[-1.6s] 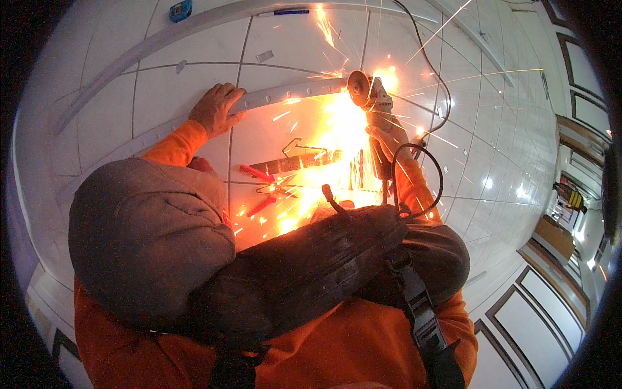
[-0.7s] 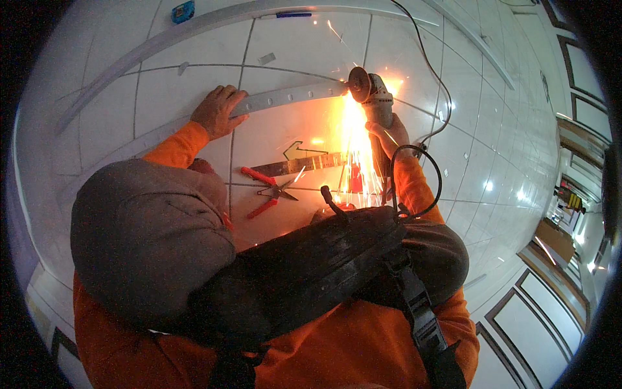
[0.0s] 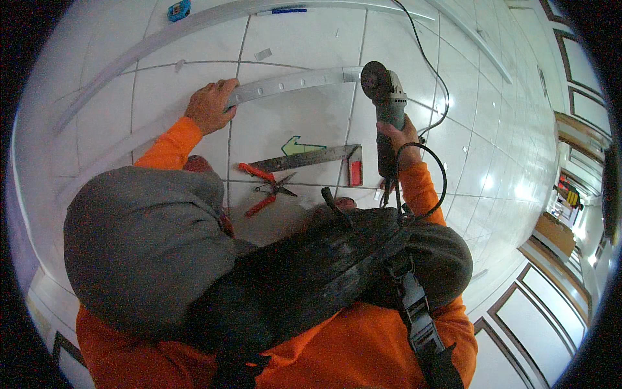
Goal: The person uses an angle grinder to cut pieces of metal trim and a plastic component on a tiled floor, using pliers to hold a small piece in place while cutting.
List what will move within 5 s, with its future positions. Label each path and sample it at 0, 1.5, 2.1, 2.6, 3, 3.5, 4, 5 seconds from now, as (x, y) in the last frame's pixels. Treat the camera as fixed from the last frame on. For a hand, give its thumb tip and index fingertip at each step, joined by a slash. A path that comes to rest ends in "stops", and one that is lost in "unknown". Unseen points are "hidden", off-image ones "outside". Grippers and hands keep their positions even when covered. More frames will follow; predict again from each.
corded angle grinder: (389, 112) (376, 118) (374, 115) (374, 111) (375, 108) (375, 103) stops
right hand: (378, 123)/(387, 116) (365, 132)/(373, 124) (364, 128)/(373, 121) (365, 126)/(375, 119) (364, 124)/(375, 116) (363, 119)/(374, 112) stops

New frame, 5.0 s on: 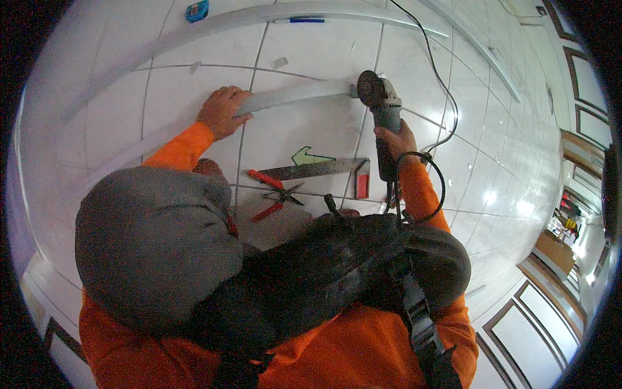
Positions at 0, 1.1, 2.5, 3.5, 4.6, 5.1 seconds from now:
corded angle grinder: (386, 115) (439, 184) (438, 186) (446, 212) (497, 227) (448, 191)
long silver metal channel: (209, 117) (196, 72) stops
pincers with red and yellow handles: hidden (405, 173) (405, 173) (409, 167) (331, 91) (314, 95)
left hand: (245, 114)/(247, 93) (372, 53)/(377, 52) (345, 58)/(365, 51) (388, 189)/(383, 176) (268, 111)/(288, 104) (269, 111)/(265, 94)
right hand: (376, 130)/(386, 124) (440, 185)/(433, 186) (437, 184)/(430, 185) (447, 214)/(435, 209) (492, 220)/(491, 221) (449, 190)/(440, 191)

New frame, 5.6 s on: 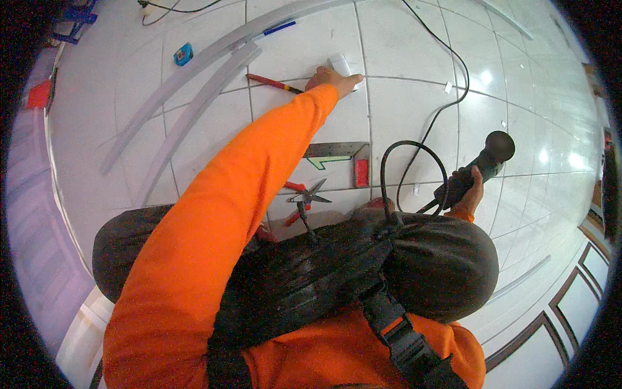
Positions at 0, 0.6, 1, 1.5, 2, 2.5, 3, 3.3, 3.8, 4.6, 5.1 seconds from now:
corded angle grinder: (478, 168) (477, 167) (476, 166) (467, 159) (472, 162) (486, 167) (484, 168) (484, 167) (481, 166) (475, 170) (472, 166)
short silver metal channel piece: (343, 70) (353, 70) (346, 88) stops
pincers with red and yellow handles: (290, 90) (290, 90) (290, 90) (287, 110) (276, 98) (284, 97) (286, 88) (284, 97) (280, 87) (293, 88) (285, 97)
left hand: (355, 77)/(328, 80) (351, 75)/(345, 71) (339, 71)/(331, 59) (290, 126)/(297, 92) (271, 104)/(270, 90) (283, 105)/(276, 95) (285, 92)/(282, 86) (289, 96)/(279, 99) (274, 94)/(269, 89) (290, 92)/(287, 89) (291, 99)/(276, 105)
right hand: (477, 167)/(467, 170) (471, 166)/(467, 168) (473, 165)/(464, 166) (465, 159)/(456, 162) (469, 160)/(457, 163) (482, 165)/(470, 166) (482, 168)/(470, 169) (482, 168)/(470, 168) (480, 167)/(467, 167) (473, 169)/(459, 171) (470, 167)/(457, 170)

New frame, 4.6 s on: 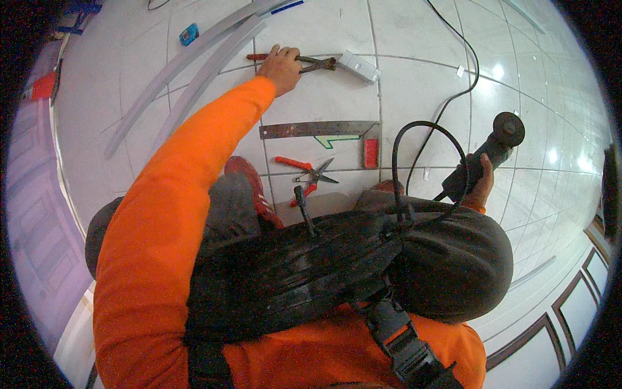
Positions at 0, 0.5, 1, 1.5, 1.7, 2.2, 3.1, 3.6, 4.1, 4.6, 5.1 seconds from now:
corded angle grinder: (487, 156) (484, 152) (487, 154) (487, 155) (487, 155) (483, 151) (483, 154) (481, 156) (482, 158) (467, 132) (459, 139)
short silver metal channel piece: (359, 67) (359, 67) (359, 67) (359, 67) (359, 59) (366, 55) (366, 55) (366, 55) (370, 74) stops
pincers with red and yellow handles: (299, 64) (292, 74) (362, 122) (389, 114) (379, 108) (317, 92) (311, 22) (286, 92) (280, 68) (280, 68) (289, 88)
steel try square with red handle: (327, 128) (327, 128) (348, 134) (388, 124) (386, 120) (352, 120) stops
red-handled snips: (309, 175) (309, 175) (321, 193) stops
left hand: (297, 71)/(294, 69) (298, 78)/(283, 85) (365, 121)/(362, 127) (393, 106)/(393, 115) (382, 99)/(383, 108) (319, 82)/(300, 90) (303, 27)/(295, 22) (311, 74)/(295, 64) (373, 64)/(348, 65) (349, 65)/(365, 42) (310, 98)/(314, 79)
right hand: (485, 154)/(471, 157) (482, 152)/(468, 156) (481, 152)/(466, 156) (485, 155)/(470, 158) (484, 154)/(469, 159) (480, 153)/(468, 158) (479, 158)/(467, 160) (480, 158)/(467, 161) (477, 162)/(473, 162) (460, 143)/(464, 136) (451, 151)/(454, 147)

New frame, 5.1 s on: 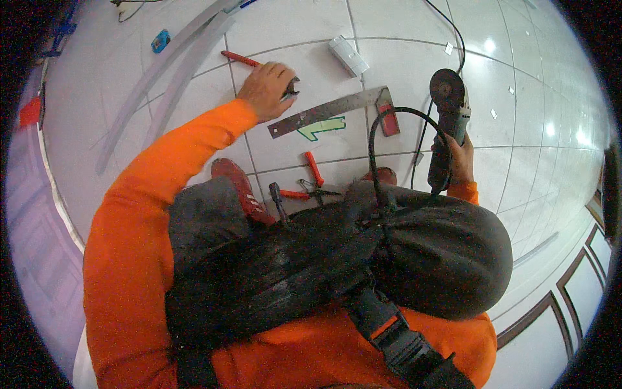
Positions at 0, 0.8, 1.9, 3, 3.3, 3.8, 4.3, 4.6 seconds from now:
corded angle grinder: (450, 121) (446, 124) (415, 91) (412, 90) (410, 90) (412, 88) stops
left hand: (291, 91)/(292, 71) (320, 43)/(341, 34) (320, 42)/(329, 31) (315, 40)/(330, 29) (317, 38)/(331, 28) (320, 43)/(329, 31) stops
right hand: (442, 134)/(445, 129) (442, 141)/(447, 132) (412, 110)/(417, 90) (406, 109)/(415, 88) (405, 110)/(414, 90) (407, 110)/(415, 89) (406, 107)/(414, 88) (408, 104)/(414, 86)

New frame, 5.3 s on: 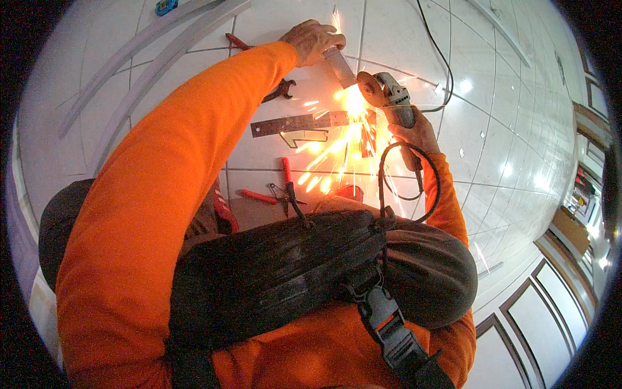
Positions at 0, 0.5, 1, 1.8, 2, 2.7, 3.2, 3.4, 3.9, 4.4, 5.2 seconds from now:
corded angle grinder: (399, 110) (399, 108) (397, 105) (397, 108) (407, 109) (415, 117) (401, 116) stops
left hand: (328, 53)/(337, 45) (322, 55)/(336, 45) (323, 56)/(337, 44) (322, 54)/(337, 43) (316, 64)/(334, 47) (314, 67)/(336, 51) (315, 51)/(333, 48) stops
right hand: (390, 126)/(399, 111) (391, 124)/(400, 108) (390, 122)/(399, 105) (390, 126)/(400, 107) (398, 128)/(407, 112) (407, 131)/(416, 117) (395, 134)/(401, 114) (391, 133)/(398, 113) stops

